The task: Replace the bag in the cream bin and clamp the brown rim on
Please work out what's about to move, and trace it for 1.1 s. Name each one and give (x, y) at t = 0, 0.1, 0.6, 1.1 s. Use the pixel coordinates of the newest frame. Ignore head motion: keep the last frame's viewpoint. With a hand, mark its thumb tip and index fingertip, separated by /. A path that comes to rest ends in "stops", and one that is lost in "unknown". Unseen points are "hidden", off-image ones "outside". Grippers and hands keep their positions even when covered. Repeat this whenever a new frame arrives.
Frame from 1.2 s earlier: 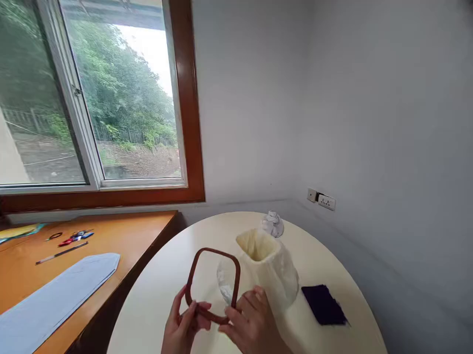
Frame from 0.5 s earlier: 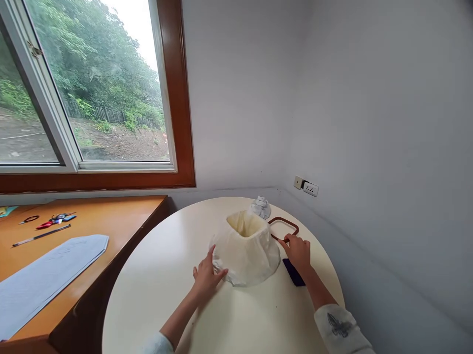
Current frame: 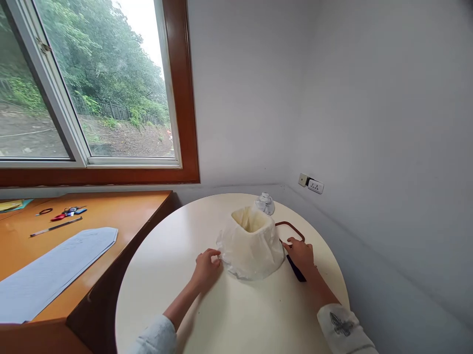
thin translucent plastic bag: (251, 246) (249, 245) (243, 236) (253, 206)
left hand: (217, 259)/(222, 255) (212, 258)/(218, 252) (202, 240)/(204, 242) (219, 198)/(215, 204)
right hand: (287, 242)/(287, 243) (288, 247)/(283, 242) (282, 255)/(277, 255) (291, 194)/(292, 196)

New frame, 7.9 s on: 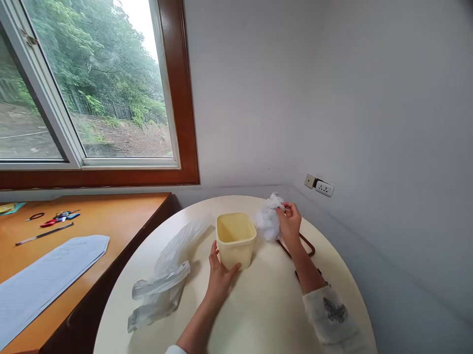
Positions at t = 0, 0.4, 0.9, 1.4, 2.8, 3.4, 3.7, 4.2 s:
white crumpled plastic bag: (270, 219) (263, 266) (256, 282) (252, 285) (248, 296) (248, 290) (249, 291) (252, 286)
right hand: (278, 208)/(281, 206) (269, 253)/(271, 248) (257, 272)/(255, 270) (246, 294)/(245, 270) (259, 270)/(257, 263) (266, 272)/(265, 271) (273, 265)/(276, 263) (289, 262)/(289, 254)

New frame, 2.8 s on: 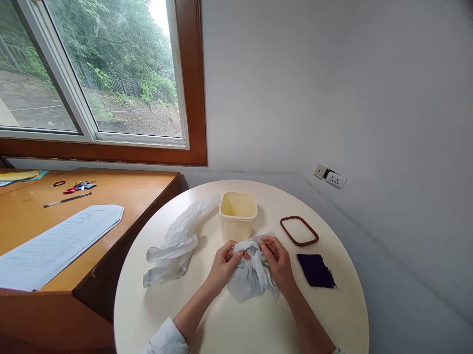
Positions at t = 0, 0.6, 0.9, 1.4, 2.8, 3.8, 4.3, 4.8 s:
cream plastic bin: (238, 216) (238, 216) (238, 216) (238, 216) (238, 216) (238, 223) (244, 245) (248, 248)
white crumpled plastic bag: (251, 268) (251, 263) (252, 264) (255, 260) (280, 300) (312, 213) (246, 207) (226, 216)
left hand: (245, 251)/(246, 256) (237, 256)/(238, 255) (242, 258)/(240, 255) (244, 261)/(245, 252) (281, 273)/(310, 260) (232, 229)/(234, 221) (231, 245)/(238, 239) (236, 244)/(239, 235)
right hand: (263, 247)/(261, 242) (269, 251)/(268, 250) (276, 245)/(279, 243) (292, 243)/(293, 236) (272, 257)/(268, 244) (308, 145)/(288, 159) (234, 169)/(234, 179) (236, 180)/(230, 184)

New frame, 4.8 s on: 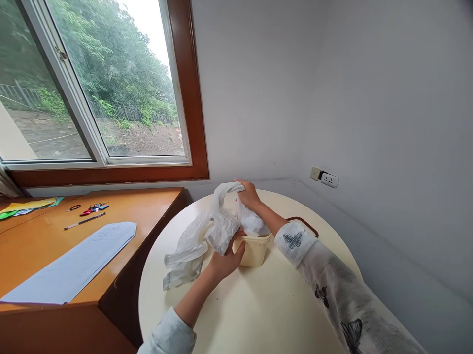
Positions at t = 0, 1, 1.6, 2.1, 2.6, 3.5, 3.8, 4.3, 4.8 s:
cream plastic bin: (252, 243) (257, 239) (257, 240) (262, 237) stops
white crumpled plastic bag: (231, 216) (233, 231) (232, 230) (239, 214) (250, 246) (251, 252) (251, 252) (249, 260) (263, 214)
left hand: (242, 242)/(244, 234) (248, 233)/(245, 220) (249, 235)/(248, 221) unknown
right hand: (237, 188)/(233, 192) (256, 241)/(248, 233) (258, 221)/(258, 221) (255, 216)/(261, 212) (264, 241)/(263, 235) (270, 255)/(270, 261) (261, 309)/(252, 272) (267, 273)/(271, 279) (308, 193)/(309, 193)

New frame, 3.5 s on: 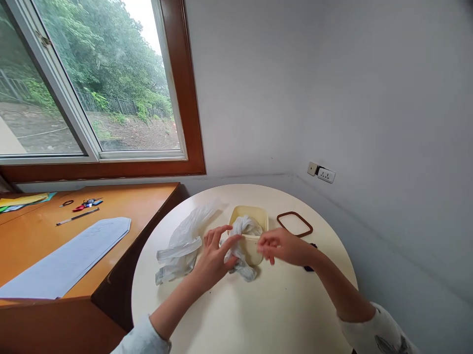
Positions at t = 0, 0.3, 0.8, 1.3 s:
white crumpled plastic bag: (241, 244) (241, 244) (237, 256) (253, 209)
left hand: (233, 253)/(241, 239) (232, 280)/(233, 258) (217, 260)/(227, 252) (212, 195)/(211, 202)
right hand: (261, 250)/(261, 256) (251, 303)/(244, 267) (257, 267)/(261, 274) (301, 187)/(302, 187)

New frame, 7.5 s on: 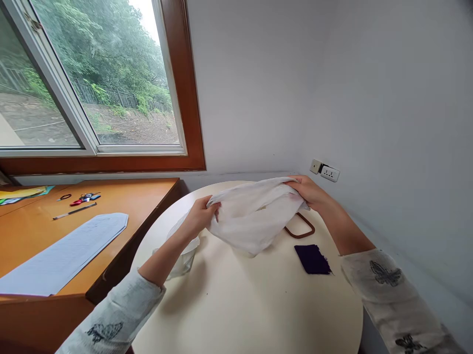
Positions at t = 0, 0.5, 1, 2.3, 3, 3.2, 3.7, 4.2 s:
white crumpled plastic bag: (254, 213) (245, 210) hidden (260, 239) (250, 242) stops
left hand: (222, 204)/(220, 209) (225, 198)/(225, 203) (221, 220)/(219, 210) (248, 255)/(257, 244) (234, 232)/(239, 224) (231, 231)/(222, 222) (234, 246)/(230, 260) (225, 207)/(221, 218)

